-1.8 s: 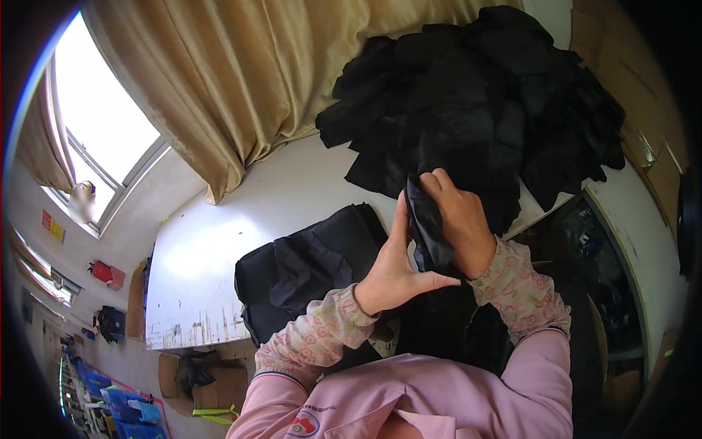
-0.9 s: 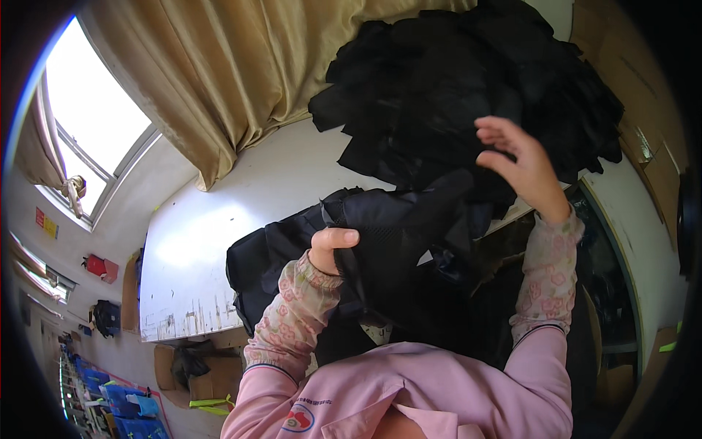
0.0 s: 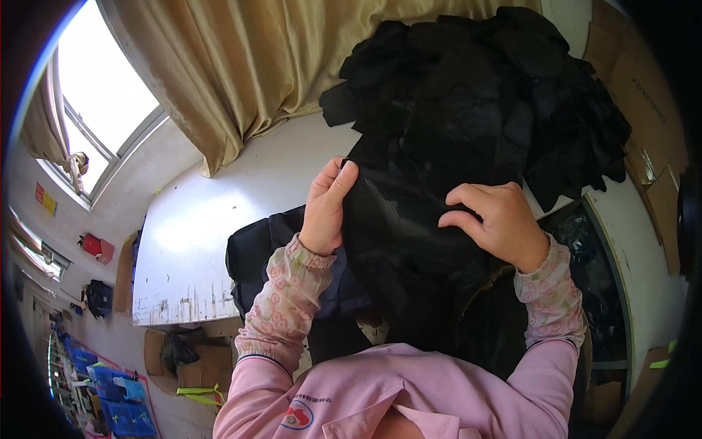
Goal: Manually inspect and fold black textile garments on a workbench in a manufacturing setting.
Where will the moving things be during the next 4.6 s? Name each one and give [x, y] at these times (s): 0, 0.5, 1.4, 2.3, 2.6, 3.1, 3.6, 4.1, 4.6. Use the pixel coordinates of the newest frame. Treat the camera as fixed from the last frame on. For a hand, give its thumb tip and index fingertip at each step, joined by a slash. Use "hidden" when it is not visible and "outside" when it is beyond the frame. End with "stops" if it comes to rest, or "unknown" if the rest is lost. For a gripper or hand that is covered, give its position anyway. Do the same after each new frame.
black fabric garment with mesh panel: [408, 236] [495, 212] [423, 259] [473, 164] [290, 241] [318, 202] [320, 248] [308, 243] [308, 246]
left hand: [349, 165]/[360, 163] [369, 241]/[378, 236] [342, 223]/[392, 240] [344, 197]/[356, 198] [356, 204]/[368, 203] [201, 241]/[213, 235] [262, 249]/[251, 237] [385, 299]/[385, 261] unknown
right hand: [450, 219]/[459, 197] [521, 88]/[505, 97] [477, 193]/[481, 195] [475, 39]/[452, 60] [212, 85]/[240, 89] [371, 141]/[359, 113] [370, 241]/[381, 218] [348, 194]/[361, 196] [348, 180]/[360, 185]

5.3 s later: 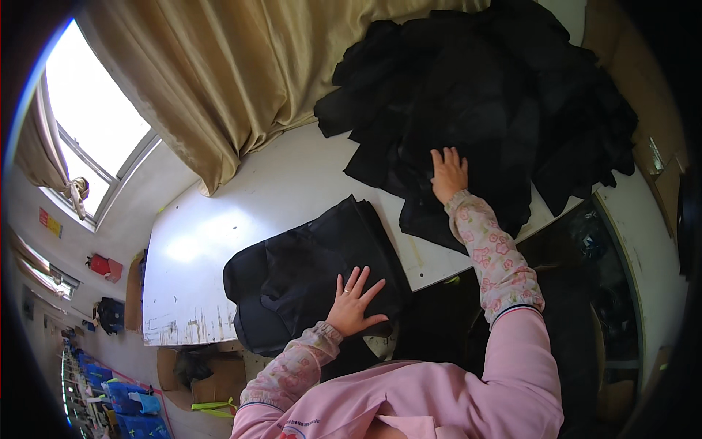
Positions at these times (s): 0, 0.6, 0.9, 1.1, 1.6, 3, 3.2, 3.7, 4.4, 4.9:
black fabric garment with mesh panel: [466, 159] [466, 165] [463, 179] [445, 180] [426, 182] [429, 273] [426, 265] [431, 226] [398, 191] [408, 240]
left hand: [386, 319]/[383, 283] [385, 271]/[362, 220] [412, 211]/[395, 155] [395, 172]/[396, 152] [361, 177]/[361, 162] [414, 247]/[430, 224] [374, 206]/[392, 194] [352, 215]/[358, 196] [415, 241]/[431, 242] [284, 222]/[301, 216]
right hand: [436, 172]/[435, 157] [478, 149]/[475, 147] [490, 113]/[475, 103] [475, 161]/[491, 146] [422, 218]/[415, 206] [438, 249]/[439, 221] [452, 235]/[450, 205] [489, 139]/[486, 133] [469, 139]/[467, 142] [519, 163]/[511, 165]

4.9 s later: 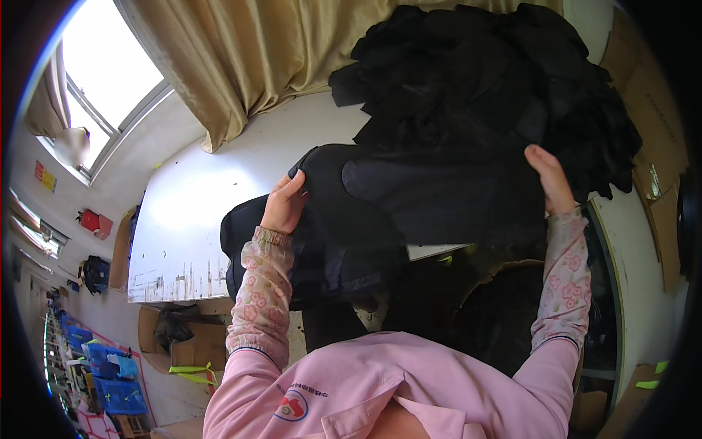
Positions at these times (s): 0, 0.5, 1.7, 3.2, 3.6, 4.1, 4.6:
black fabric garment with mesh panel: [417, 203] [302, 172] [312, 242] [290, 244] [293, 237] [290, 239] [272, 248]
left hand: [297, 171]/[313, 167] [374, 212]/[384, 214] [249, 232]/[238, 217] [230, 240]/[239, 236] [283, 243]/[254, 226] [273, 252]/[256, 243] [222, 261]/[235, 247]
right hand: [528, 150]/[520, 151] outside/[256, 19] [375, 223]/[388, 206] [276, 218]/[269, 211] [290, 203]/[279, 204] [284, 218]/[276, 213] [265, 264]/[256, 232]

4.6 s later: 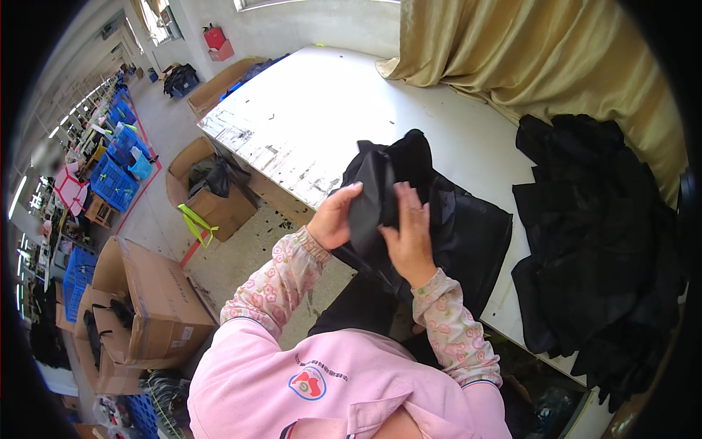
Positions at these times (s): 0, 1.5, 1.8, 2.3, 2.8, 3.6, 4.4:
black fabric garment with mesh panel: [576, 274] [580, 293] [589, 296] [594, 269] [577, 268] [544, 306] [532, 330]
left hand: [354, 183]/[376, 183] [568, 263]/[598, 221] [598, 292]/[614, 285] [600, 240]/[603, 235] [592, 226]/[597, 209] [515, 319]/[536, 300] [574, 266]/[577, 275]
right hand: [393, 224]/[410, 191] [622, 311]/[621, 306] [644, 285]/[650, 274] [579, 286]/[588, 275] [591, 291]/[590, 279] [627, 299]/[631, 299] [577, 322]/[589, 320]

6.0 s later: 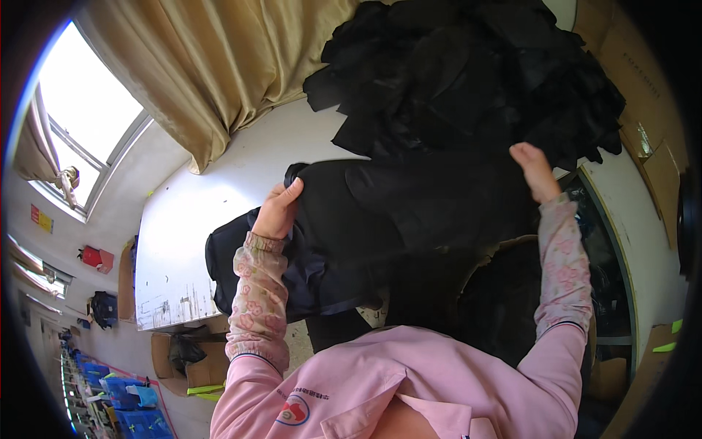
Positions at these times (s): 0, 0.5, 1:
black fabric garment with mesh panel: [411, 209] [302, 151] [328, 182]
left hand: [299, 180]/[311, 177] [350, 218]/[362, 226] [224, 237]/[234, 232]
right hand: [511, 151]/[510, 153] [184, 11]/[198, 28] [316, 75]/[309, 53]

